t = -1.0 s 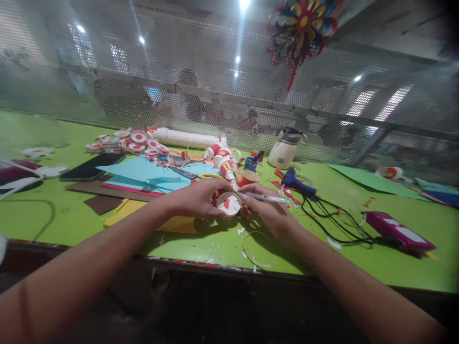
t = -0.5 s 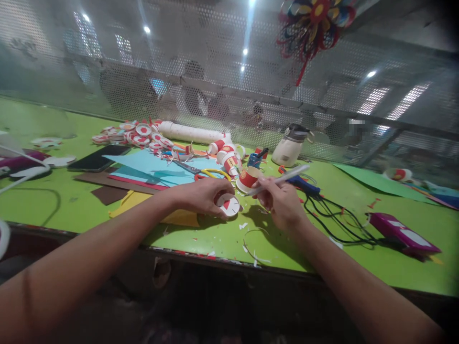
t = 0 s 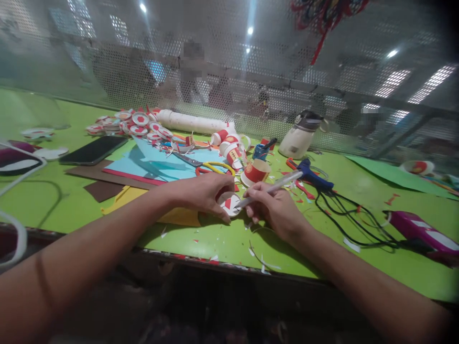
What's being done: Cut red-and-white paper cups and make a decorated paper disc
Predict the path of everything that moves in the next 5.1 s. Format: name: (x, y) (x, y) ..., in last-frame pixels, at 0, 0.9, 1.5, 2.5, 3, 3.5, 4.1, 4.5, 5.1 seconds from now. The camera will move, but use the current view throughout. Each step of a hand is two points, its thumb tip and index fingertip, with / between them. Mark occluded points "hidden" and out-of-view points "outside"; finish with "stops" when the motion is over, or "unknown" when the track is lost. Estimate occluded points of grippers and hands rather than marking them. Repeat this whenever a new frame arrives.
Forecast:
right hand: (248, 191)/(250, 198) (242, 201)/(245, 206) stops

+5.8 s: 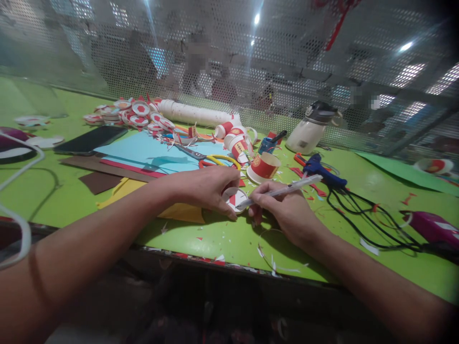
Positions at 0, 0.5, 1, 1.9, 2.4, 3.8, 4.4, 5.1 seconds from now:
red-and-white paper cup disc with pen marks: (237, 201) (237, 201) (238, 200) (238, 200) (238, 199) (249, 190) (249, 193) (245, 186)
white pen: (280, 191) (280, 191) (279, 192) (279, 192) (279, 191) (296, 185) stops
left hand: (235, 218)/(233, 194) (235, 219)/(233, 194) (235, 217)/(234, 194) (234, 218)/(235, 194) (234, 216)/(236, 194) (247, 202)/(256, 185) (242, 208)/(261, 189) (240, 200)/(254, 180)
right hand: (249, 196)/(255, 202) (250, 197)/(255, 202) (250, 199)/(255, 206) (250, 199)/(255, 205) (251, 197)/(255, 203) (259, 184)/(261, 180) stops

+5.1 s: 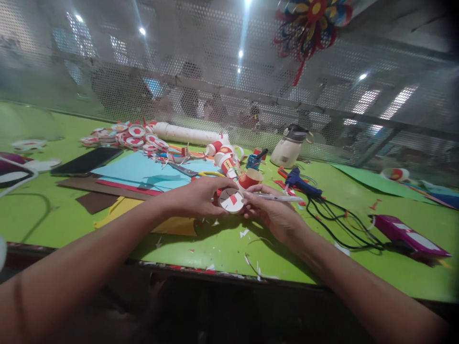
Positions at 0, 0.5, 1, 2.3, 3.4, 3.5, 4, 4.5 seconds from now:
red-and-white paper cup disc with pen marks: (232, 200) (229, 205) (224, 212) stops
white pen: (275, 198) (270, 201) (266, 194) (260, 203) stops
left hand: (228, 212)/(240, 194) (226, 219)/(236, 199) (220, 229)/(228, 206) stops
right hand: (245, 195)/(248, 195) (239, 204)/(245, 201) (249, 193)/(245, 200) (237, 208)/(239, 210) stops

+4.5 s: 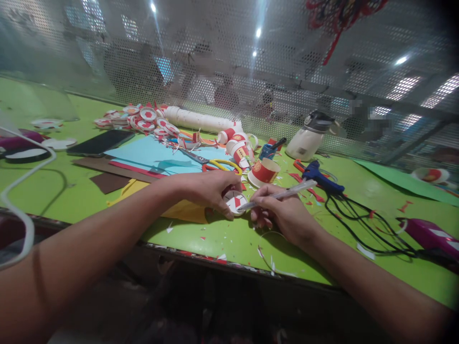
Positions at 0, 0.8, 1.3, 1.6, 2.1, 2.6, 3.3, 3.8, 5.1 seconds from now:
red-and-white paper cup disc with pen marks: (237, 203) (237, 203) (236, 203) (236, 203) (237, 199) (237, 199) (237, 200) (238, 199) (251, 180)
white pen: (278, 195) (277, 196) (277, 196) (277, 197) (278, 195) (278, 196) (279, 194) (305, 178) (308, 184)
left hand: (232, 219)/(238, 197) (234, 219)/(238, 197) (234, 219)/(238, 199) (235, 219)/(238, 198) (233, 214)/(242, 195) (233, 213)/(243, 195) (234, 211)/(247, 197) (234, 211)/(249, 193) (250, 198)/(259, 169)
right hand: (253, 201)/(255, 203) (253, 200)/(255, 204) (252, 200)/(255, 204) (252, 202)/(255, 206) (254, 199)/(255, 203) (252, 201)/(254, 204) (254, 199)/(255, 202) (281, 169)/(269, 177) (279, 169)/(269, 176)

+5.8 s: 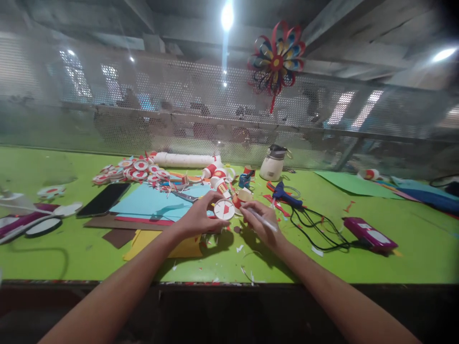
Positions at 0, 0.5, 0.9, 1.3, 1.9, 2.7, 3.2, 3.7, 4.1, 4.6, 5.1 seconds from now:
red-and-white paper cup disc with pen marks: (224, 209) (222, 206) (224, 208) (226, 209) (228, 212) (225, 205) (225, 210) (228, 218) (231, 224) (230, 224) (227, 207)
white pen: (260, 218) (258, 210) (258, 213) (260, 215) (260, 207) (251, 199) (273, 189) (273, 191) (265, 191) (255, 191) (255, 191)
right hand: (242, 210)/(241, 211) (238, 210)/(237, 218) (238, 210)/(236, 215) (240, 209)/(236, 211) (238, 202)/(233, 204) (231, 200)/(230, 206) (256, 185)/(255, 182) (261, 189)/(261, 184) (257, 188)/(258, 185) (265, 179)/(260, 175) (240, 194)/(238, 208)

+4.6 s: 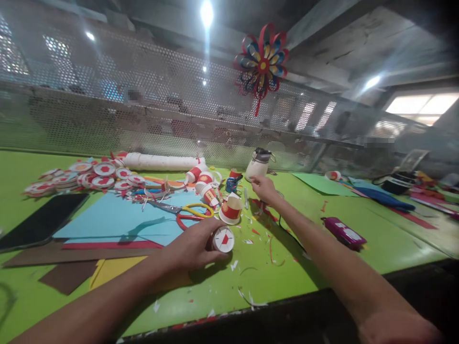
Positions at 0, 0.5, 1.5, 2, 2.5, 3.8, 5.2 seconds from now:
red-and-white paper cup disc with pen marks: (223, 240) (220, 222) (218, 222) (220, 227) (223, 235) (222, 228) (219, 226)
left hand: (225, 257)/(229, 230) (225, 238)/(222, 210) (221, 234)/(221, 212) (226, 241)/(222, 218) (226, 250)/(224, 226) (227, 243)/(224, 218) (222, 239)/(221, 215)
right hand: (253, 185)/(248, 179) (233, 204)/(231, 220) (251, 193)/(249, 194) (245, 199)/(244, 195) (260, 187)/(258, 194) (272, 195)/(273, 195) (244, 198)/(245, 199)

